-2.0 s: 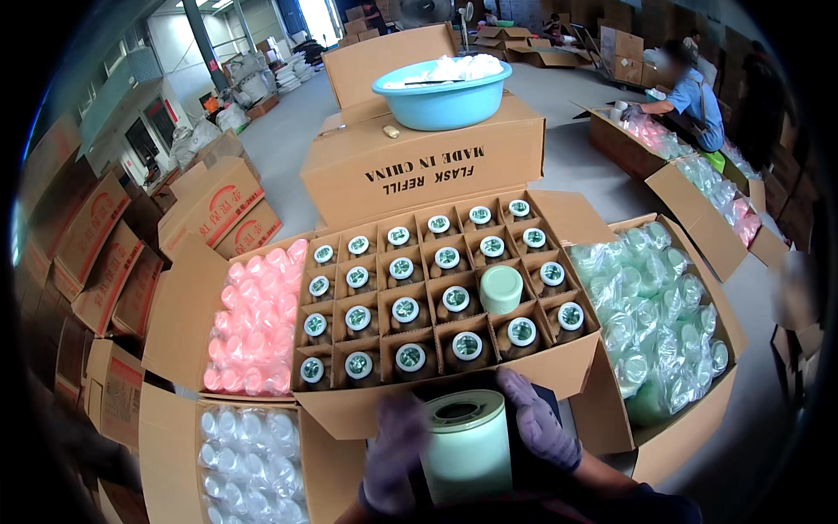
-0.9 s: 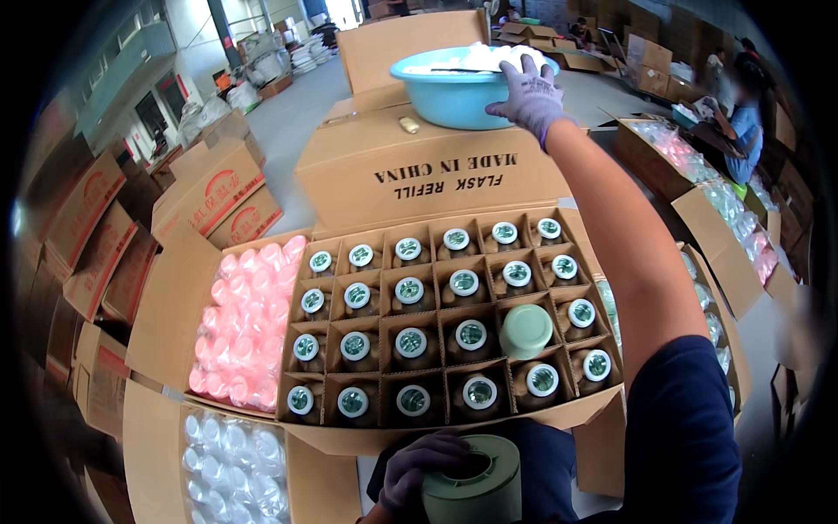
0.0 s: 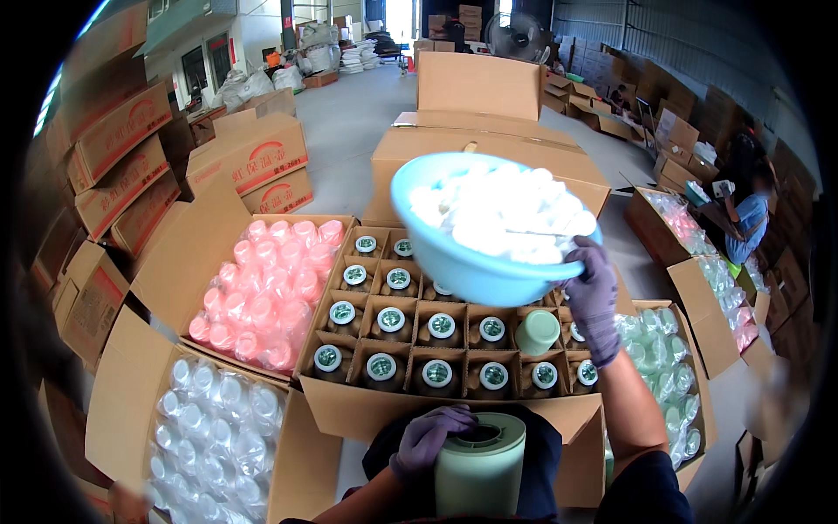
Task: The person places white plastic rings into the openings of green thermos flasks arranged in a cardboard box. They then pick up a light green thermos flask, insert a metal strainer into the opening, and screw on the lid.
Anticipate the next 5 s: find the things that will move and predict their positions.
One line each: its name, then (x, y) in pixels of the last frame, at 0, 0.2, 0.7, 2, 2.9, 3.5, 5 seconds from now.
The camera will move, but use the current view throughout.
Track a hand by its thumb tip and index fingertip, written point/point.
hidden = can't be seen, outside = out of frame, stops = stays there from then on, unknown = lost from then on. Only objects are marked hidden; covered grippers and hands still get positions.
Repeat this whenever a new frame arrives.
blue basin of white caps: (494, 229) (442, 272) stops
small T-shaped metal tool: hidden hidden hidden hidden (441, 186) (606, 422) (608, 395)
long black scraping blade: (530, 234) (445, 289) (432, 294) hidden hidden (512, 288) (512, 288)
left hand: (448, 427)/(467, 429) (447, 426)/(466, 429) (450, 423)/(467, 426) (454, 430)/(470, 430) (445, 423)/(464, 428) (446, 424)/(450, 423) (465, 433)/(463, 429)
right hand: (551, 276)/(567, 261) (500, 321)/(506, 304) (440, 302)/(439, 292) (512, 308)/(509, 303) (465, 212)/(465, 204) (610, 433)/(611, 429) (624, 408)/(635, 388)

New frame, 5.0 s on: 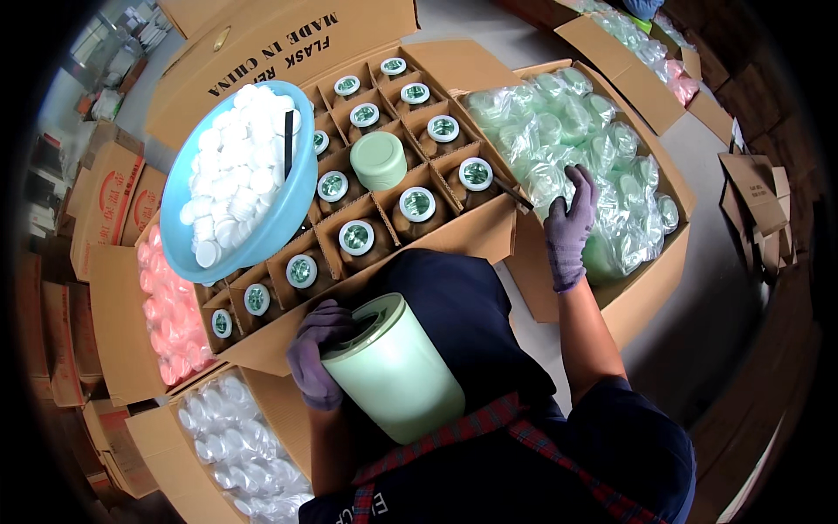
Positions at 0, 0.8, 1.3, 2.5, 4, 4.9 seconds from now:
light green thermos body: (395, 372) (382, 388) (359, 394) (372, 397) (395, 418) (409, 420)
round green thermos base lid: (361, 326) (355, 336) (337, 343) (336, 349) (364, 358) (378, 361)
left hand: (333, 338)/(340, 328) (298, 344)/(331, 311) (257, 456)/(258, 333) (210, 495)/(167, 392) (238, 405)/(218, 330) (271, 370)/(272, 310)
right hand: (550, 199)/(551, 170) (407, 334)/(381, 267) (472, 337)/(437, 236) (420, 260)/(428, 212) (498, 218)/(429, 179) (453, 252)/(408, 217)

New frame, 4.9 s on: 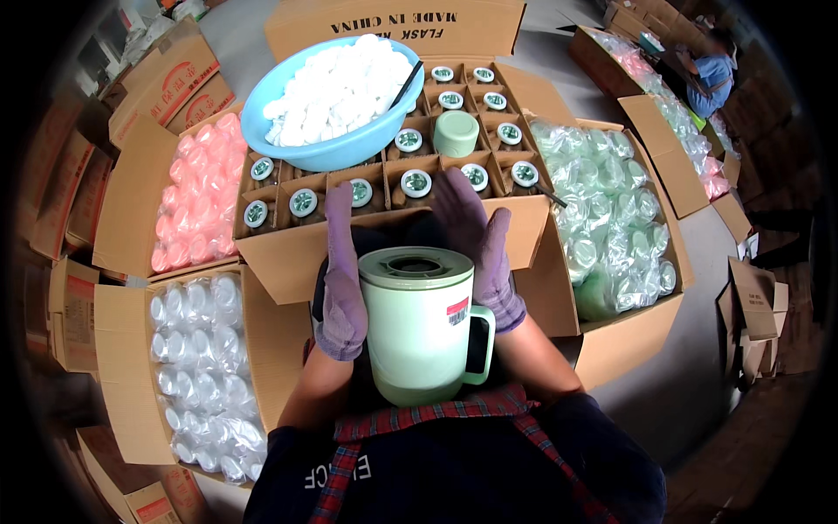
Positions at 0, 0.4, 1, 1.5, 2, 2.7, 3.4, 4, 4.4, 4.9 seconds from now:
light green thermos body: (419, 334) (429, 336) (434, 335) (421, 319) (420, 328) (442, 332) (437, 326) (418, 300) (418, 300) (417, 292)
round green thermos base lid: (415, 267) (421, 251) (434, 257) (419, 247) (428, 258) (453, 254) (448, 248) (367, 159) (379, 147) (345, 74)
left hand: (315, 238)/(333, 198) (375, 234)/(373, 206) (408, 330)/(371, 251) (335, 316)/(323, 266) (292, 221)/(322, 148) (396, 305)/(396, 262) (362, 288)/(343, 236) (378, 176)/(359, 137) (382, 169)/(356, 117) (317, 116)/(282, 92)
right hand: (511, 194)/(481, 166) (421, 274)/(424, 255) (452, 271)/(446, 257) (476, 245)/(478, 194) (505, 210)/(472, 175) (460, 284)/(464, 273) (450, 235)/(454, 204) (396, 182)/(402, 117) (393, 163)/(405, 112) (458, 252)/(440, 216)

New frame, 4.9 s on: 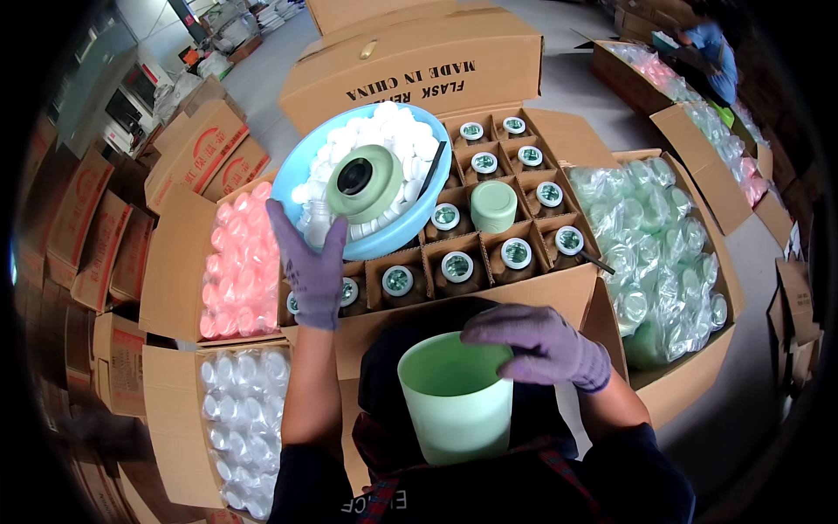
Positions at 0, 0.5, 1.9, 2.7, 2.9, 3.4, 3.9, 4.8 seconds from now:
light green thermos body: (457, 400) (510, 343) (450, 400) (446, 385) (444, 383) (464, 379) (478, 398) (454, 436)
long black scraping blade: (432, 169) (432, 169) (432, 169) (430, 135) (450, 112) (646, 376) (570, 420) (612, 393)
left hand: (340, 221)/(299, 197) (404, 257)/(365, 201) (493, 486)/(484, 477) (507, 417)/(506, 372) (516, 420)/(507, 372) (515, 400)/(501, 367) (508, 423)/(504, 378) (491, 452)/(519, 402)
right hand: (494, 370)/(476, 332) (595, 335)/(586, 330) (491, 353)/(488, 327) (438, 144)/(435, 143) (471, 117)/(471, 115) (614, 362)/(599, 332) (573, 418)/(565, 405) (575, 412)/(546, 395)

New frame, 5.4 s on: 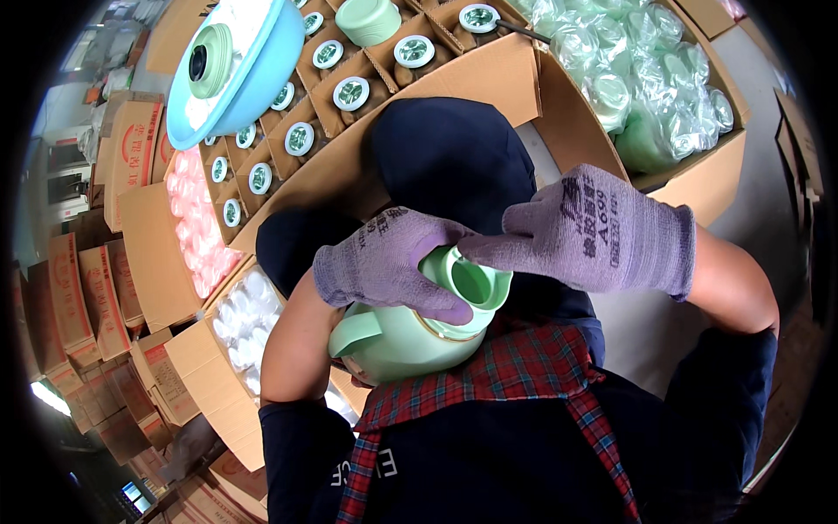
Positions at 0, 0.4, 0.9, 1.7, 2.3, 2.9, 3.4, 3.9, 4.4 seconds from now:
light green thermos body: (416, 321) (417, 323) (429, 324) (453, 316) (399, 249) (393, 252) stops
long black scraping blade: (461, 261) (481, 246) (505, 248) (564, 265) (613, 267) (515, 239) (559, 280) (541, 274) (541, 301)
left hand: (465, 320)/(477, 260) (461, 319)/(477, 253) (485, 317)/(473, 266) (502, 329)/(479, 253) (493, 287)/(477, 236) (496, 265)/(471, 222) (502, 268)/(483, 230) (498, 260)/(477, 227) (496, 270)/(477, 235)
right hand: (532, 249)/(462, 241) (522, 251)/(478, 234) (530, 259)/(480, 242) (551, 299)/(507, 266) (548, 279)/(510, 251) (548, 268)/(508, 218) (546, 292)/(527, 248) (544, 266)/(519, 221) (534, 289)/(511, 257)

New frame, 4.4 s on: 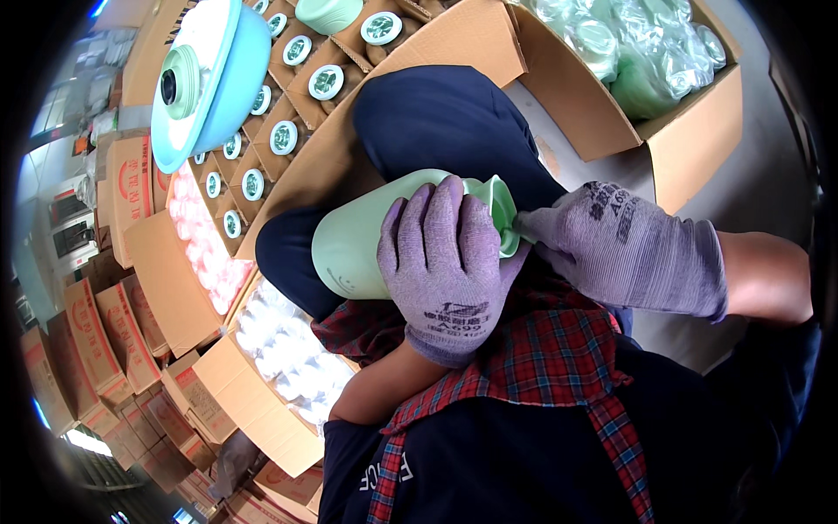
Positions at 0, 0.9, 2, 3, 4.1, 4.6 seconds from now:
long black scraping blade: (513, 229) (505, 255) (590, 330) (558, 262) (517, 253) (504, 246)
left hand: (504, 235)/(475, 198) (485, 261)/(449, 215) (493, 272)/(471, 228) (490, 274)/(458, 224) (486, 271)/(449, 236) (498, 262)/(450, 244)
right hand: (548, 250)/(518, 219) (545, 284)/(508, 242) (543, 290)/(508, 256) (523, 276)/(517, 259) (540, 277)/(530, 255) (525, 264)/(527, 250)

